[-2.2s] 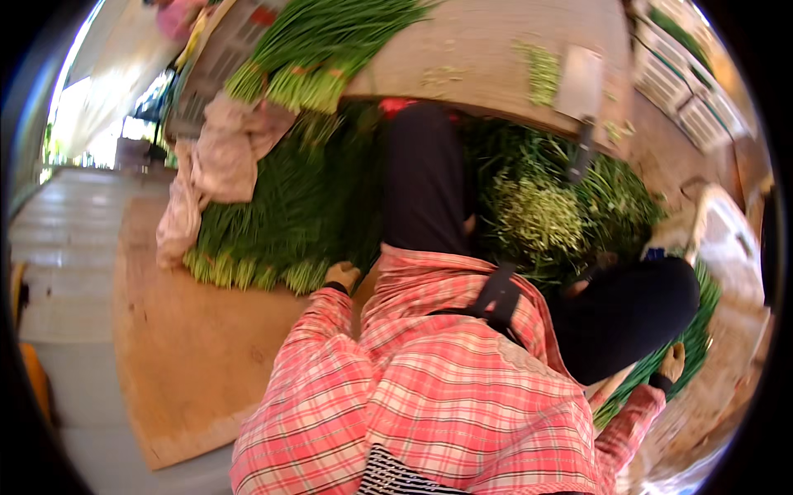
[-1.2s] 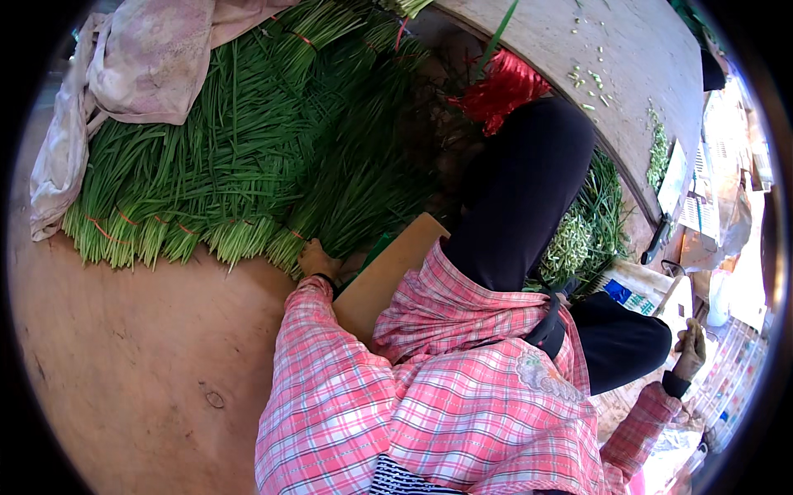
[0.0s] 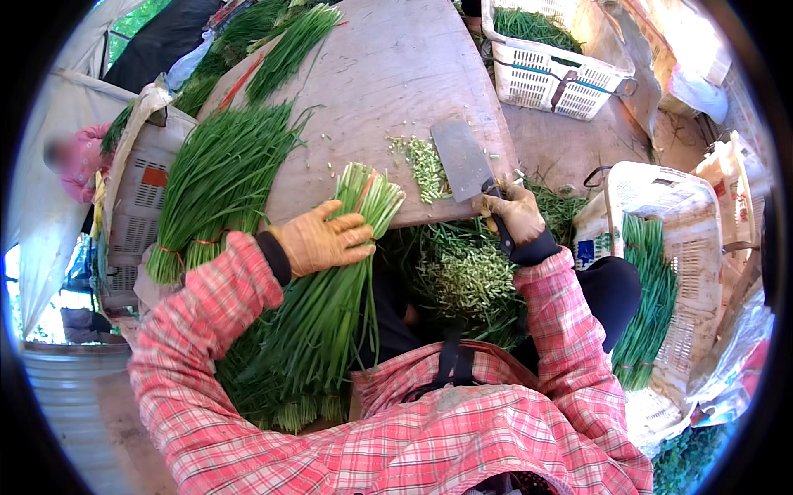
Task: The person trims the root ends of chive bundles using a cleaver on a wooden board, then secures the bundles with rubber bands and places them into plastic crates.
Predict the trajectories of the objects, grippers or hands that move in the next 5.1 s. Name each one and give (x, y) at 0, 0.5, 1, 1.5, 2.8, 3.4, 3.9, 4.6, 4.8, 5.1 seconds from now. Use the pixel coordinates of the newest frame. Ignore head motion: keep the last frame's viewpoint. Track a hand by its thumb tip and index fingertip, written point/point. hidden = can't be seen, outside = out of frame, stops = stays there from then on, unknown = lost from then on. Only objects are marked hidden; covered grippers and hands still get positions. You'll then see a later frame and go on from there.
steel cleaver with black handle: (468, 171) (472, 161) (470, 190) (430, 199) (403, 190) (398, 195) (455, 158) stops
chive bundle with red tie: (332, 272) (343, 256) (329, 234) (321, 216) (330, 207) (326, 211) (309, 230) (386, 268) (392, 269) (400, 273)
left hand: (346, 252)/(367, 239) (365, 231)/(347, 166) (350, 195)/(319, 129) (385, 229)/(373, 155) (397, 218)/(377, 180) (388, 217)/(366, 183) (340, 244)/(326, 183) (395, 294)/(370, 230) (401, 292)/(367, 231) (413, 297)/(376, 230)
right hand: (484, 202)/(483, 194) (486, 216)/(494, 206) (493, 253)/(498, 233) (456, 266)/(461, 245) (408, 218)/(414, 213) (404, 223)/(410, 229) (461, 191)/(478, 186) (447, 176)/(449, 160) (491, 200)/(496, 174) (467, 239)/(473, 224)

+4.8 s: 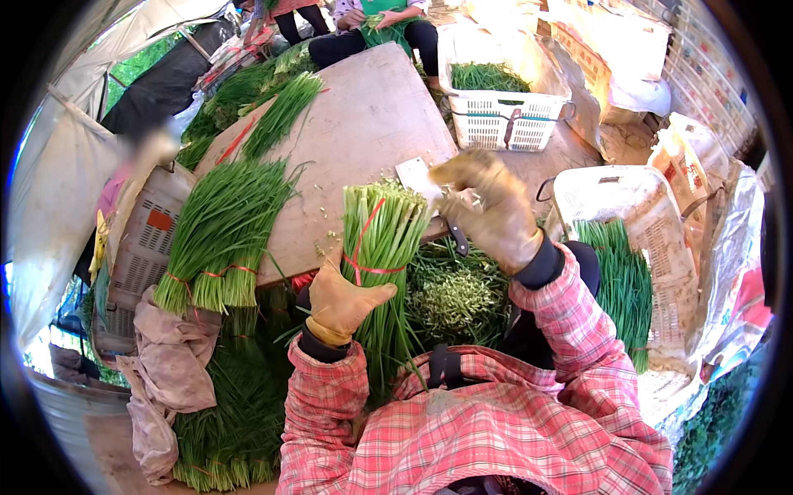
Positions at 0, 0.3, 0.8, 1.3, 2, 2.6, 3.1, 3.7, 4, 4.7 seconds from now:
chive bundle with red tie: (380, 282) (389, 285) (398, 285) (405, 292) (398, 289) (343, 205) (718, 283) (594, 283) (589, 263) (600, 286)
left hand: (389, 287)/(359, 245) (400, 291)/(366, 243) (408, 295)/(377, 244) (419, 306)/(386, 247) (411, 297)/(377, 233) (421, 238)/(393, 160) (669, 204)/(669, 148) (376, 245)/(371, 235) (325, 287)/(318, 280) (352, 432)/(349, 433)
right hand: (441, 192)/(441, 175) (433, 233)/(436, 221) (441, 232)/(444, 213) (459, 261)/(452, 246) (519, 199)/(515, 185) (484, 286)/(516, 210) (702, 287)/(719, 245) (552, 282)/(575, 262) (555, 277)/(572, 255) (613, 290)/(613, 295)

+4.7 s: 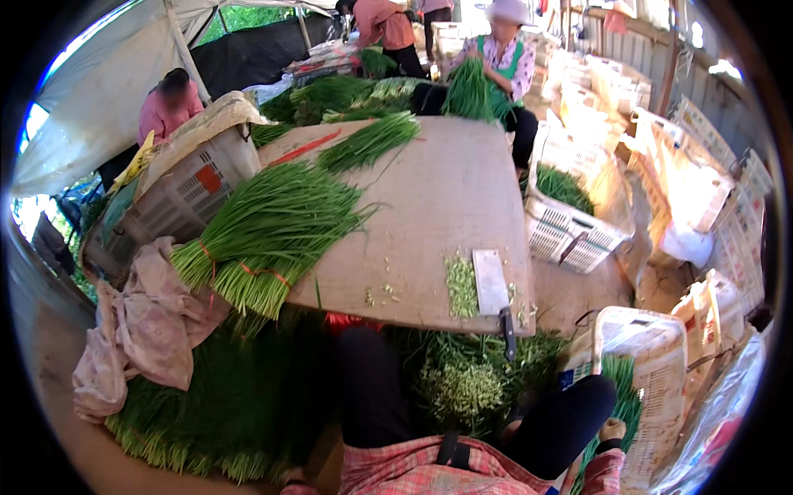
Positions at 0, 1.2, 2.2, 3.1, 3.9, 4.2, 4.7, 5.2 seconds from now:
steel cleaver with black handle: (493, 293) (493, 293) (493, 293) (493, 293) (501, 286) (454, 298) (435, 275) (445, 284)
chive bundle with red tie: (297, 415) (302, 415) (251, 438) (354, 352) (357, 306) (355, 304) (354, 298) (361, 300)
left hand: (305, 466)/(301, 466) (309, 465)/(280, 455) (246, 440)/(237, 430) (382, 367)/(363, 303) (419, 320)/(412, 262) (417, 315)/(407, 278) (427, 318)/(413, 290) (417, 315)/(413, 269)
right hand: (604, 419)/(602, 424) (503, 421)/(502, 416) (379, 408)/(376, 383) (351, 393)/(359, 352) (506, 315)/(506, 307) (470, 344)/(475, 342) (441, 315)/(446, 311) (454, 313)/(460, 308)

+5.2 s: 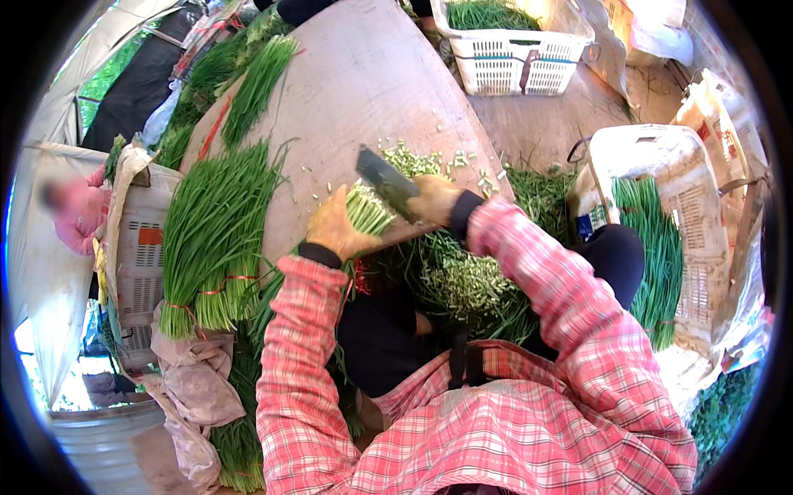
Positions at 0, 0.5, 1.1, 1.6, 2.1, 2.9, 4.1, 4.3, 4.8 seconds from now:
steel cleaver with black handle: (390, 186) (422, 215) stops
chive bundle with red tie: (322, 247) (309, 294) (337, 339) (347, 338) (350, 338) (337, 328) (346, 326) (344, 324) (347, 330)
left hand: (374, 239)/(344, 193) (335, 297)/(271, 268) (372, 316)/(341, 301) (375, 317)/(339, 303) (377, 316)/(348, 301) (361, 322)/(309, 308) (376, 318)/(325, 299) (373, 318)/(323, 300) (372, 324)/(323, 309)
right hand: (414, 213)/(421, 203) (369, 295)/(343, 266) (423, 312)/(421, 299) (444, 280)/(443, 272) (436, 292)/(443, 290) (398, 309)/(390, 292) (415, 288)/(416, 275) (406, 328)/(391, 324) (460, 277)/(432, 260)

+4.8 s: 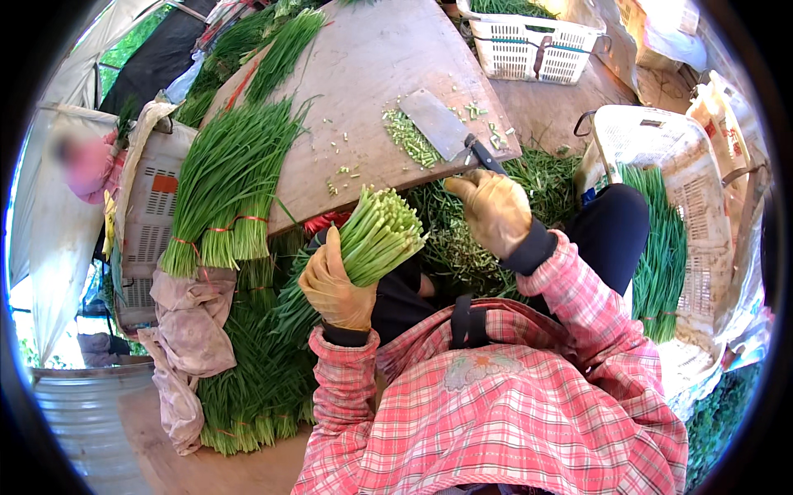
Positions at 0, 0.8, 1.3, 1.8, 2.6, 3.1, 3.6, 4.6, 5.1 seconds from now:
chive bundle with red tie: (353, 257) (367, 286) (318, 257) (335, 210) (381, 204) (759, 252) (636, 240) hidden hidden
left hand: (378, 257)/(333, 230) (382, 289)/(376, 267) (346, 277)/(273, 211) (343, 196)/(324, 96) (327, 195)/(322, 133) (560, 64)/(532, 6) (424, 179)/(417, 169) (366, 342)/(359, 340) (351, 264)/(322, 262)
right hand: (468, 209)/(443, 188) (472, 264)/(431, 257) (368, 199)/(321, 161) (412, 145)/(417, 52) (417, 287)/(434, 150) unknown

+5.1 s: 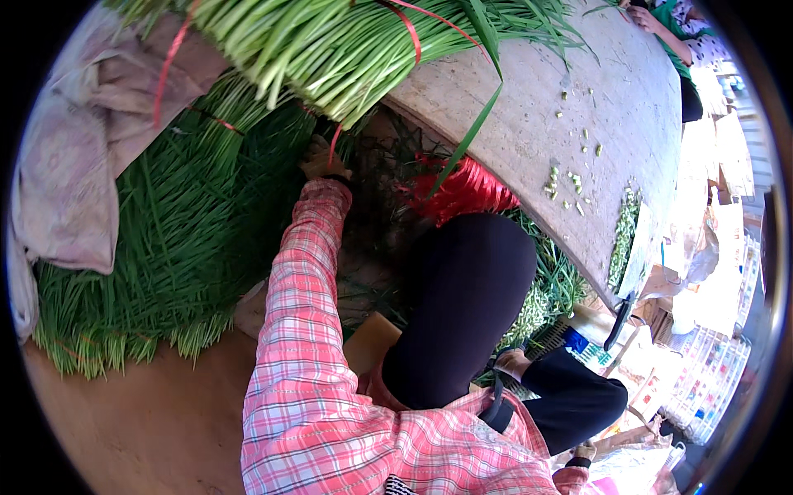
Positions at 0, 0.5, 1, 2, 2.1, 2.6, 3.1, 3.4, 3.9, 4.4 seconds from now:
steel cleaver with black handle: (634, 266) (634, 266) (634, 258) (655, 292) (638, 281) (617, 239) (623, 227) (637, 239) (653, 278) (660, 291)
chive bundle with red tie: (310, 167) (316, 209) (451, 236) (551, 182) (549, 177) (562, 176) (560, 177) (568, 188) (571, 189) (520, 393)
left hand: (343, 168)/(312, 134) (321, 232)/(297, 207) (403, 339)/(479, 305) (568, 249)/(617, 185) (569, 250)/(605, 195) (580, 254)/(596, 203) (581, 255)/(594, 202) (589, 266)/(608, 198) (585, 247)/(642, 173) (568, 441)/(585, 338)
right hand: (585, 425)/(587, 425) (605, 408)/(607, 406) (612, 288)/(638, 270) (610, 337)/(618, 335) (592, 332)/(601, 329) (588, 267)/(585, 266) (586, 269)/(582, 268) (614, 259)/(604, 258) (629, 297)/(639, 284) (683, 353)/(689, 317)

